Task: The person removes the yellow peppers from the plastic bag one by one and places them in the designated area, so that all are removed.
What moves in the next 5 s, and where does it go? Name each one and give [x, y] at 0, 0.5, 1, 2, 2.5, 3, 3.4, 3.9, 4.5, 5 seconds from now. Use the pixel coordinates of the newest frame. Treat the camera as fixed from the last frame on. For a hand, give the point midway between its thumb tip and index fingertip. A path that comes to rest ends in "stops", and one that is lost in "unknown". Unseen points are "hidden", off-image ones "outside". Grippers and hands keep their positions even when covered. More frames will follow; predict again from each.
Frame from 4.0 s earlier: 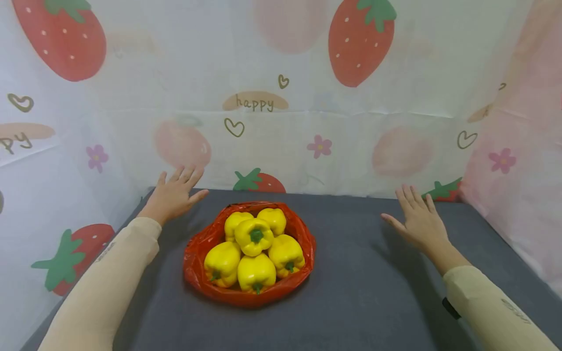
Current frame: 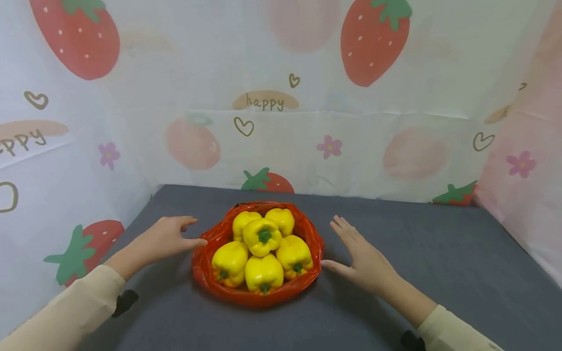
yellow bell pepper: [262, 236] [262, 236] [262, 236] [262, 236] [261, 235] [261, 235] [261, 235] [272, 228] [302, 225] [330, 222]
left hand: [206, 229] [207, 234] [211, 236] [211, 241] [212, 241] [215, 242] [215, 239] stops
right hand: [320, 238] [303, 232] [283, 226] [257, 224] [258, 228] [258, 229] [258, 228] [269, 222] [299, 219] [325, 217]

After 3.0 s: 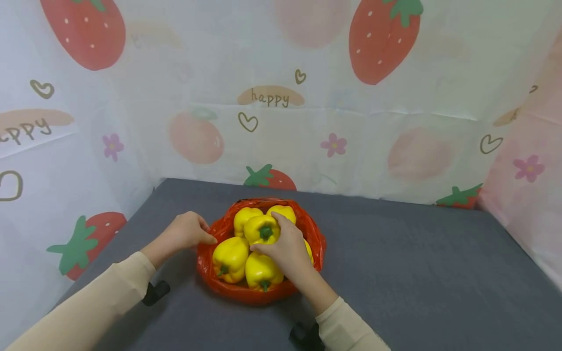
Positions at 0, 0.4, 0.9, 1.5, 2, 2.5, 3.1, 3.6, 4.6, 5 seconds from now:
yellow bell pepper: [262, 231] [262, 231] [274, 224] [304, 222] [332, 220] [356, 222] [374, 222] [381, 224] [385, 229] [383, 232]
right hand: [260, 225] [260, 224] [270, 218] [301, 216] [327, 216] [350, 217] [367, 218] [373, 218] [376, 223] [375, 226]

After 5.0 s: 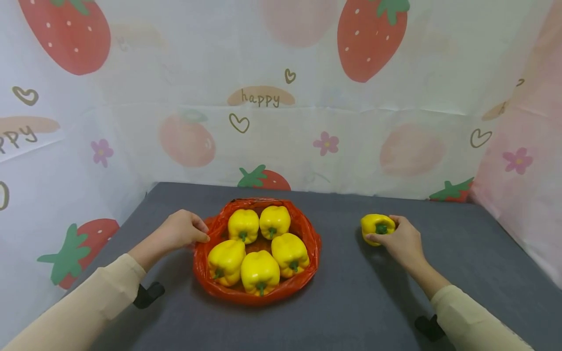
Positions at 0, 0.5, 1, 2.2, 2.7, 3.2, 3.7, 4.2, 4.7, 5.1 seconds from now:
right hand: [369, 223] [372, 226] [373, 231] [330, 227] [308, 230] [291, 237] [286, 238] [285, 239] stops

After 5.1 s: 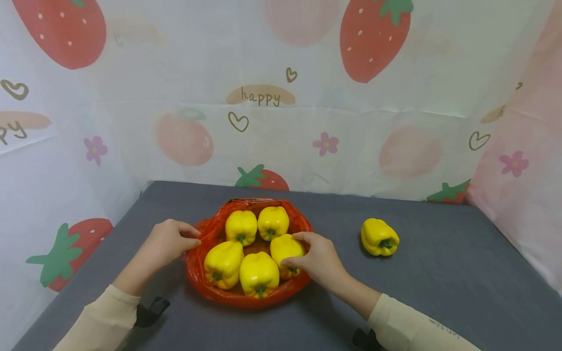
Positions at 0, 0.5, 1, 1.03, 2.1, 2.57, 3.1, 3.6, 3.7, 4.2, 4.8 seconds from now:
yellow bell pepper: [287, 254] [288, 252] [290, 249] [291, 249] [298, 241] [303, 242] [313, 239] [324, 236] [328, 236] [339, 230] [350, 226]
right hand: [283, 244] [285, 241] [287, 236] [288, 236] [296, 226] [300, 228] [309, 225] [321, 221] [324, 221] [334, 217] [346, 213]

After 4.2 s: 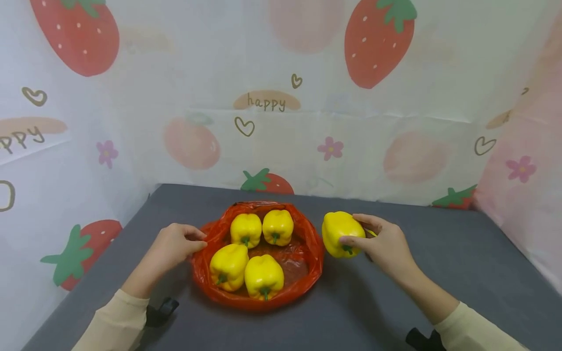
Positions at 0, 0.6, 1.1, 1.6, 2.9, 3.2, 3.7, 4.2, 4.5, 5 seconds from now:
yellow bell pepper: [343, 234] [354, 230] [359, 231] [369, 229] [411, 221] [419, 222] [430, 227] [433, 235] [431, 239] [427, 242]
right hand: [338, 221] [350, 217] [355, 217] [367, 215] [406, 208] [414, 210] [424, 215] [426, 221] [424, 225] [420, 227]

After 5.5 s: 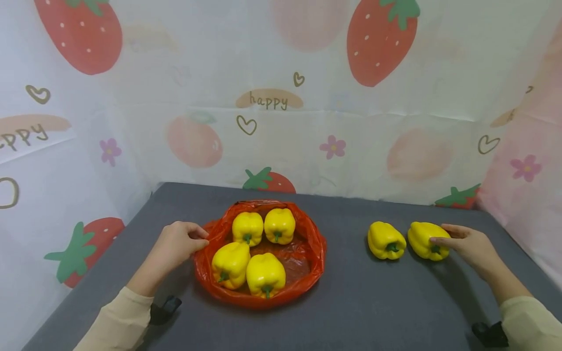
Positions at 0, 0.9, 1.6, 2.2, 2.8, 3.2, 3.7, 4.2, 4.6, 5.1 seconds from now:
right hand: [422, 226] [406, 211] [357, 215] [328, 223] [306, 224] [294, 227] [280, 235] [268, 243] [266, 247] [263, 255]

